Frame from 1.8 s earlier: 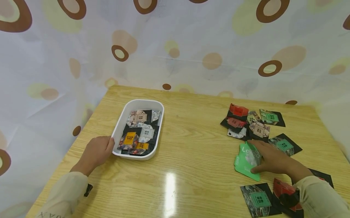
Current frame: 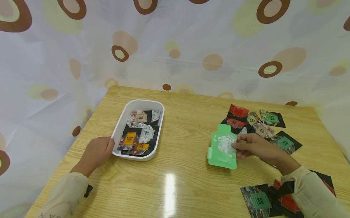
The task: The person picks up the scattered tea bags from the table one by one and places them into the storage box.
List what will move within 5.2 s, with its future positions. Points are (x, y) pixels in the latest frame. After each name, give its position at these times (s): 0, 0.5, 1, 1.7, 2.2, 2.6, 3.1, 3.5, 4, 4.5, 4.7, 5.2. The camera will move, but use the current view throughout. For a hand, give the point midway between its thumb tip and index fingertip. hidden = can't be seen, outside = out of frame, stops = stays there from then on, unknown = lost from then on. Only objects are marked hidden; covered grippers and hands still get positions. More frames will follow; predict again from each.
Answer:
light green pouch: (223, 147) (151, 129) (146, 125) stops
dark red and black tea bag: (234, 124) (234, 124) (234, 124) (233, 124) (227, 127) (221, 129) (173, 128) (146, 137) (133, 144) stops
bright red and black tea bag: (238, 112) (238, 112) (238, 112) (238, 112) (238, 112) (238, 112) (238, 112) (238, 112) (238, 112) (234, 114) (234, 113) (232, 108)
right hand: (235, 145) (166, 125) (181, 120) (246, 128) unknown

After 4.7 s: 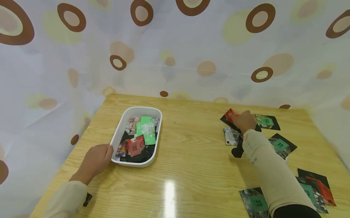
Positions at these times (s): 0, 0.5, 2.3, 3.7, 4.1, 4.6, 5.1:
bright red and black tea bag: (230, 117) (228, 112) (131, 128) stops
white and black tea bag: (231, 136) (231, 136) (232, 136) (157, 125) (142, 139) (142, 147) (142, 147)
right hand: (237, 118) (234, 114) (241, 134) (167, 118) (155, 131) (217, 126) (255, 141)

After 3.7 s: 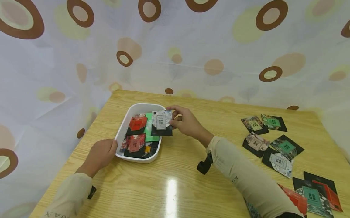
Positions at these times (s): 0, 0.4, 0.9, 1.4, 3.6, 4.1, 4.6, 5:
white and black tea bag: (162, 122) (147, 136) (145, 144) stops
pinkish beige and black tea bag: (256, 144) (256, 144) (256, 144) (257, 142) (150, 126) (150, 126) (150, 126) hidden
yellow and black tea bag: (254, 125) (254, 125) (254, 125) (254, 125) (252, 124) (251, 125) (196, 117) (153, 124)
right hand: (172, 116) (159, 128) (222, 126) (261, 142) (257, 119) (256, 128) (207, 117) (168, 122)

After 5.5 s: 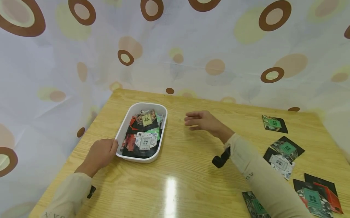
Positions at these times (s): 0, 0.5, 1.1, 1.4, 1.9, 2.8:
bright green and black tea bag: (275, 124) (274, 123) (271, 122) (267, 121) (212, 118) (168, 118)
right hand: (192, 118) (282, 128) (273, 128) (269, 127) (238, 119) (179, 119)

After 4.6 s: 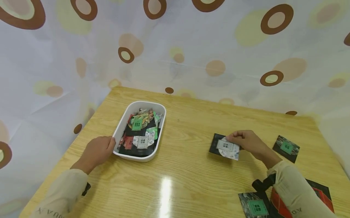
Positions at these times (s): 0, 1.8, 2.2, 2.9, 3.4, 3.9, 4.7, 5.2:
white and black tea bag: (225, 147) (134, 143) (134, 143) (134, 143) (134, 143) (134, 143) (134, 143) hidden
dark green and black tea bag: (287, 148) (273, 135) (220, 118) (149, 120) stops
dark green and black tea bag: (256, 206) (256, 206) (256, 206) (256, 206) (256, 206) (250, 199) (152, 134) (134, 142)
right hand: (228, 138) (274, 139) (228, 124) (170, 113) (234, 153) (246, 194) (163, 127) (212, 138)

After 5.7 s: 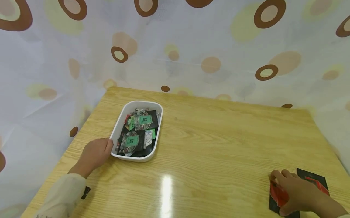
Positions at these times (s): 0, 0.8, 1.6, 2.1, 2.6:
bright red and black tea bag: (281, 197) (181, 131) (132, 127) stops
teal and black tea bag: (305, 194) (305, 194) (305, 194) (292, 181) (283, 171)
right hand: (273, 190) (184, 124) (241, 123) unknown

